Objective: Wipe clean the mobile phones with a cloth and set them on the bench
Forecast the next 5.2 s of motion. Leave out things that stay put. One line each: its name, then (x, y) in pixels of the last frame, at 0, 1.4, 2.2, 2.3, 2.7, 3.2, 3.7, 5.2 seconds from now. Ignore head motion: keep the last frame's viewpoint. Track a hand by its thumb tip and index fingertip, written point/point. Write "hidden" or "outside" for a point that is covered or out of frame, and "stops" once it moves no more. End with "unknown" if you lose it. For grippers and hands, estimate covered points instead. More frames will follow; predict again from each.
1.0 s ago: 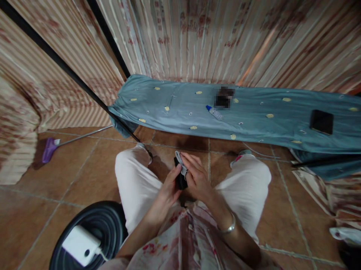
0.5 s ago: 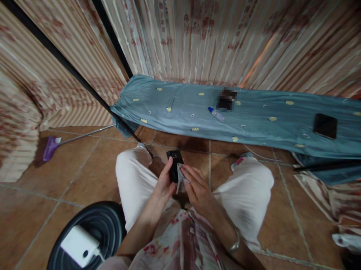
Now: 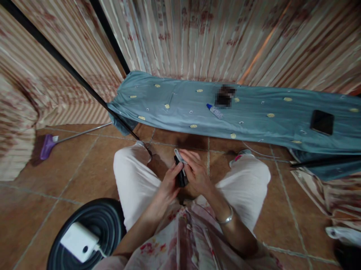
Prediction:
black flip phone: (180, 173) (187, 176) (177, 163) (178, 163) (176, 160) (179, 165) (181, 167) (184, 173)
small gray cloth: (179, 157) (184, 162) (182, 168) (179, 166) (181, 165) (183, 168) (186, 165) (199, 176)
left hand: (182, 164)/(184, 161) (190, 175)/(186, 163) (176, 158)/(177, 160) (178, 159)/(177, 161) (172, 158)/(182, 156) (175, 161)/(180, 160) (177, 162)/(180, 162) (174, 162)/(180, 164)
right hand: (186, 163)/(177, 152) (192, 162)/(179, 158) (190, 175)/(179, 164) (188, 175)/(176, 163) (187, 183)/(178, 169) (191, 182)/(182, 168) (193, 175)/(184, 161) (193, 165)/(187, 162)

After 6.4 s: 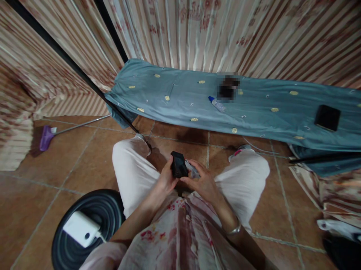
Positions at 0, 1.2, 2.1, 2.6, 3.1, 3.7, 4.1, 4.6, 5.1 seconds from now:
black flip phone: (179, 165) (185, 171) (181, 171) (180, 171) (183, 167) (177, 167) (177, 167) (183, 169) (180, 166)
small gray cloth: (192, 170) (204, 152) (189, 145) (185, 151) (194, 143) (183, 152) (183, 150) (195, 137) (193, 139)
left hand: (173, 155)/(180, 158) (181, 170)/(186, 163) (178, 164)/(182, 158) (177, 163)/(179, 155) (179, 165)/(183, 157) (175, 162)/(178, 156) (173, 160)/(176, 155) (179, 165)/(184, 157) (176, 164)/(180, 156)
right hand: (182, 178)/(185, 160) (204, 141)/(198, 144) (187, 159)/(185, 142) (182, 169)/(179, 150) (194, 154)/(195, 138) (179, 174)/(176, 154) (178, 173)/(176, 153) (191, 153)/(193, 135) (192, 151)/(193, 134)

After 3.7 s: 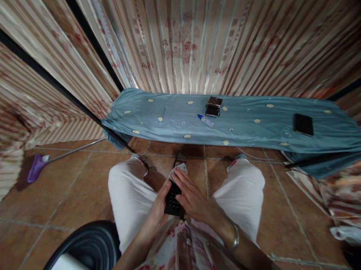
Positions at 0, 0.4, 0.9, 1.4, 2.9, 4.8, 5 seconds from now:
black flip phone: (175, 187) (174, 188) (180, 189) (177, 186) (178, 189) (181, 185) (182, 187)
small gray cloth: (179, 171) (179, 169) (189, 155) (187, 157) (182, 155) (191, 162) (192, 155)
left hand: (172, 182)/(175, 175) (170, 181)/(173, 174) (176, 185)/(181, 176) (173, 185)/(177, 175) (174, 187)/(176, 176) (177, 182)/(181, 176) (179, 186)/(184, 177)
right hand: (176, 194)/(172, 174) (176, 194)/(172, 173) (187, 171)/(187, 153) (188, 169)/(187, 152) (177, 180)/(173, 161) (192, 173)/(192, 157) (192, 167)/(194, 150)

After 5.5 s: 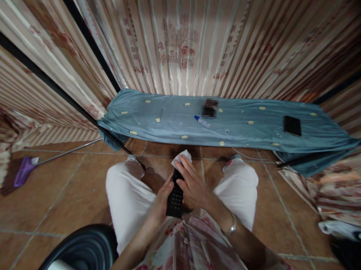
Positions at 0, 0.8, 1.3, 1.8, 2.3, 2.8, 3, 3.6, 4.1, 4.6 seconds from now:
black flip phone: (177, 189) (179, 187) (172, 182) (173, 185) (173, 176) (173, 177) (172, 175) (171, 174) (175, 177) (173, 177)
small gray cloth: (182, 158) (183, 153) (179, 163) (178, 157) (169, 170) (171, 170) (174, 171) (179, 173) (174, 171) (172, 171)
left hand: (175, 182)/(177, 172) (177, 183)/(179, 173) (169, 176)/(173, 169) (169, 176)/(174, 170) (164, 171)/(176, 170) (167, 174)/(172, 168) (167, 174)/(171, 167) (165, 173)/(170, 165) (169, 177)/(176, 178) (166, 175)/(173, 177)
right hand: (178, 181)/(175, 162) (182, 170)/(182, 150) (177, 186)/(176, 165) (177, 173)/(173, 157) (177, 180)/(166, 169) (178, 177)/(169, 169) (181, 177)/(172, 170) (185, 176)/(176, 171) (181, 178)/(171, 170) (177, 180)/(167, 170)

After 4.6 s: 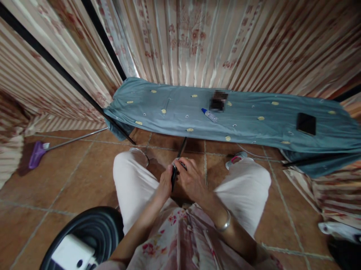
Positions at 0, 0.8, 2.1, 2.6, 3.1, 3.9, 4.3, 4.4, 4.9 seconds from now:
black flip phone: (177, 168) (173, 161) (174, 162) (180, 162) (182, 161) (182, 165) (181, 163) (182, 165) (182, 168)
small gray cloth: (177, 162) (173, 174) (185, 164) (185, 162) (180, 165) (185, 163) (184, 163) (185, 163) (177, 160)
left hand: (170, 166)/(177, 168) (163, 160)/(176, 162) (168, 163)/(175, 161) (175, 162)/(180, 164) (179, 165)/(182, 165) (179, 167)/(183, 165) (179, 167)/(181, 164) (179, 168)/(182, 164) (181, 170)/(183, 167)
right hand: (181, 170)/(172, 161) (175, 180)/(164, 169) (189, 163)/(184, 158) (191, 166)/(183, 162) (186, 167)/(178, 163) (190, 164)/(183, 161) (189, 165)/(180, 162) (189, 165)/(180, 162) (184, 167)/(175, 158)

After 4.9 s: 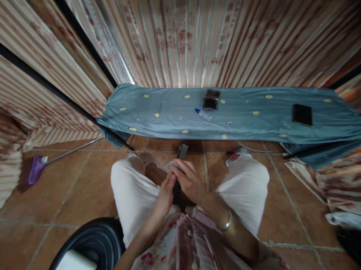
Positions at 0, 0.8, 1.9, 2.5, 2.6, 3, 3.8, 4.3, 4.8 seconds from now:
black flip phone: (178, 173) (178, 173) (178, 172) (177, 171) (179, 170) (177, 167) (170, 159) (181, 166) (179, 176)
small gray cloth: (171, 166) (180, 144) (192, 155) (176, 159) (183, 147) (171, 164) (180, 178) (195, 152) (195, 171)
left hand: (177, 175)/(179, 172) (176, 175)/(180, 176) (172, 171)/(181, 170) (174, 168)/(178, 168) (175, 168)/(181, 169) (164, 162)/(179, 163) (164, 159)/(174, 154) (173, 167)/(182, 161) (170, 166)/(181, 166)
right hand: (179, 172)/(169, 164) (185, 147)/(177, 142) (193, 152)/(189, 149) (184, 166)/(175, 158) (189, 156)/(180, 149) (178, 171)/(168, 166) (186, 177)/(179, 171) (195, 145)/(191, 146) (193, 162)/(187, 158)

